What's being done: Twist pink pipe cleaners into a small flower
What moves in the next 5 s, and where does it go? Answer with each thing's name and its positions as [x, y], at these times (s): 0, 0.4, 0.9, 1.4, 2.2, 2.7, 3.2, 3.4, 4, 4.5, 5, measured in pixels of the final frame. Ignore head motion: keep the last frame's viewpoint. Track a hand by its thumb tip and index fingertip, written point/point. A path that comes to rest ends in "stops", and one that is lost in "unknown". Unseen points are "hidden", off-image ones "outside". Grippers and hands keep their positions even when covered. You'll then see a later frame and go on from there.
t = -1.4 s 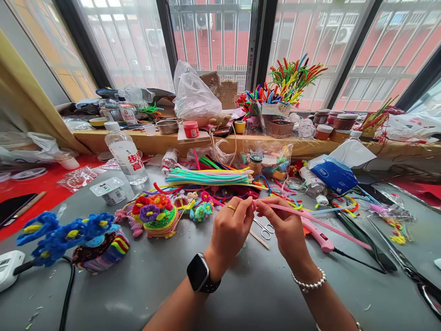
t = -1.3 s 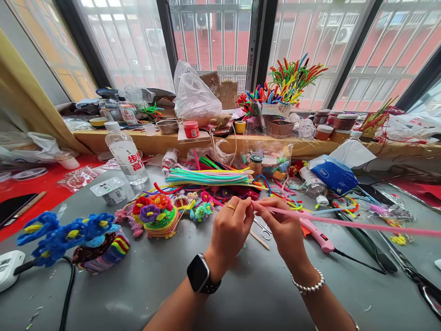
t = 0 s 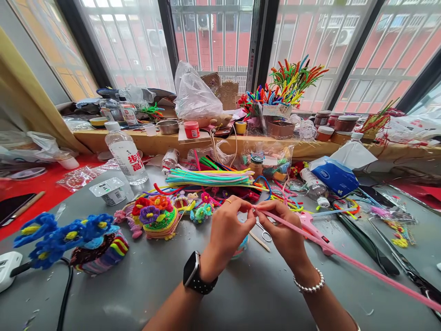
pink pipe cleaner: [331, 249] [331, 244] [331, 229] [329, 229] [298, 203] [304, 198] [311, 195] [311, 196] [319, 203] [333, 206] [331, 205]
left hand: [249, 212]/[253, 211] [256, 212]/[254, 214] [256, 209]/[254, 215] [256, 207]/[256, 215] [262, 207]/[257, 212] [259, 204]/[259, 217] [258, 208]/[253, 216] [252, 204]/[251, 211] [256, 207]/[254, 214] [257, 206]/[254, 214] [261, 208]/[259, 211]
right hand: [257, 212]/[258, 213] [256, 212]/[256, 212] [258, 211]/[260, 212] [262, 210]/[264, 212] [262, 206]/[259, 207] [262, 206]/[261, 209] [260, 209]/[260, 213] [258, 209]/[259, 213] [265, 203]/[260, 205] [261, 207]/[261, 206] [260, 208]/[260, 210]

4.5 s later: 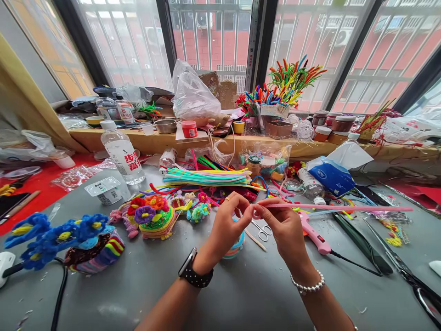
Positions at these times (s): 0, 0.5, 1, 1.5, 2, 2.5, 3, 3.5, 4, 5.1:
pink pipe cleaner: [327, 207] [326, 206] [330, 221] [332, 224] [330, 230] [302, 208] [269, 177] [269, 173] [283, 170] [246, 174]
left hand: [253, 207]/[249, 214] [257, 209]/[255, 212] [255, 209]/[252, 210] [254, 205]/[254, 206] [251, 203]/[250, 210] [250, 202]/[248, 206] [256, 210]/[258, 212] [256, 212]/[254, 218] [258, 212]/[258, 221] [256, 213]/[259, 220]
right hand: [257, 208]/[257, 207] [256, 208]/[256, 211] [254, 209]/[253, 206] [258, 207]/[257, 207] [254, 211]/[255, 210] [255, 208]/[254, 204] [263, 208]/[258, 218] [261, 209]/[257, 222] stops

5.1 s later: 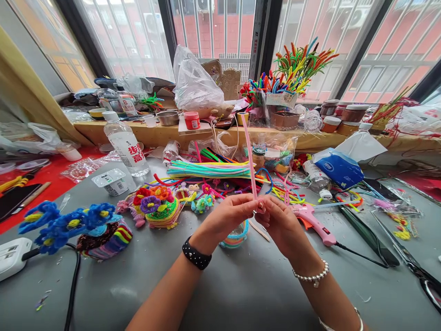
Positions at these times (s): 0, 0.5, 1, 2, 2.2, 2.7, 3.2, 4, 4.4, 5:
pink pipe cleaner: [251, 164] [251, 156] [251, 167] [309, 193] [314, 203] [306, 194] [278, 172] [260, 187] [276, 191] [286, 182]
left hand: [262, 203]/[265, 210] [261, 199]/[260, 205] [262, 200]/[256, 204] [263, 203]/[259, 196] [262, 202]/[256, 194] [263, 200]/[257, 194] [259, 199]/[261, 200] [270, 208]/[261, 245] [261, 205]/[248, 250] [262, 205]/[246, 246]
right hand: [264, 200]/[264, 212] [265, 198]/[261, 207] [265, 198]/[261, 209] [270, 194]/[270, 194] [268, 194]/[266, 195] [263, 196]/[260, 196] [272, 193]/[271, 206] [262, 202]/[259, 208] [259, 206]/[256, 211] [263, 204]/[264, 210]

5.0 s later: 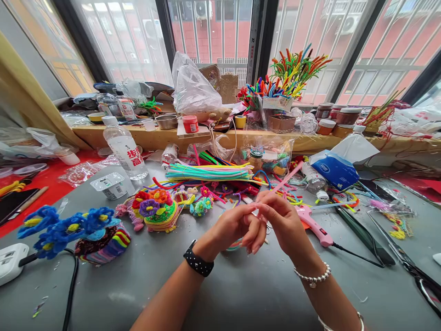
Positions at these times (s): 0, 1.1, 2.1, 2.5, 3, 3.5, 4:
pink pipe cleaner: [281, 184] [282, 187] [262, 167] [243, 171] [263, 181] [233, 186] [227, 153]
left hand: [258, 207]/[243, 247] [259, 204]/[260, 234] [249, 193]/[258, 214] [247, 190]/[251, 213] [247, 193]/[244, 217] [255, 196]/[256, 196] [243, 188]/[242, 189]
right hand: [259, 206]/[261, 212] [260, 202]/[259, 205] [269, 206]/[267, 215] [274, 194]/[273, 197] [270, 202]/[266, 202] [282, 193]/[283, 192] [264, 199]/[266, 204]

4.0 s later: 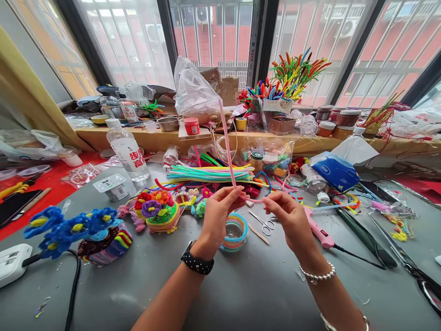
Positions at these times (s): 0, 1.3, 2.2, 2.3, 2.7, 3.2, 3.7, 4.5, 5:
pink pipe cleaner: [228, 154] [179, 189] [238, 168] [238, 157] [242, 166] [239, 169] [237, 168] [241, 172] [236, 169]
left hand: [244, 189]/[243, 190] [237, 185]/[231, 189] [252, 192]/[254, 202] [252, 191]/[254, 202] [253, 193]/[252, 201] [257, 197]/[260, 211] [254, 194]/[256, 205] [257, 200]/[259, 212] [255, 196]/[254, 212]
right hand: [265, 200]/[267, 205] [261, 203]/[264, 214] [253, 207]/[253, 211] [254, 208]/[253, 210] [264, 201]/[264, 194] [262, 201]/[269, 195] [265, 199]/[267, 193] [262, 205]/[259, 208] [260, 206]/[253, 205]

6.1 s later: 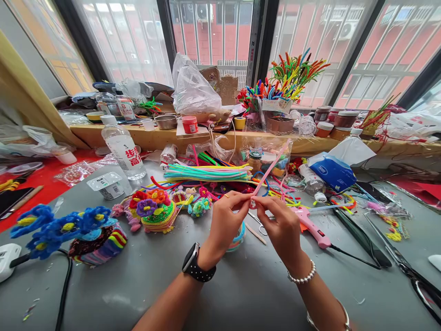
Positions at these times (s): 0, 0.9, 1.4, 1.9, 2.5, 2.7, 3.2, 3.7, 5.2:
pink pipe cleaner: [266, 175] [257, 169] [236, 167] [260, 178] [310, 179] [319, 178] [328, 191] [330, 191] [333, 231]
left hand: [252, 201]/[257, 197] [253, 201]/[256, 197] [252, 200]/[258, 200] [259, 211]/[262, 210] [262, 206]/[258, 207] [259, 203]/[256, 204] [253, 197]/[252, 198] [255, 199]/[255, 201] [252, 205]/[253, 198]
right hand: [260, 206]/[250, 200] [264, 208]/[249, 199] [259, 208]/[264, 198] [260, 198]/[252, 196] [261, 198]/[260, 201] [262, 198]/[261, 200] [256, 202]/[259, 197] [257, 204]/[260, 201] [258, 205]/[260, 203]

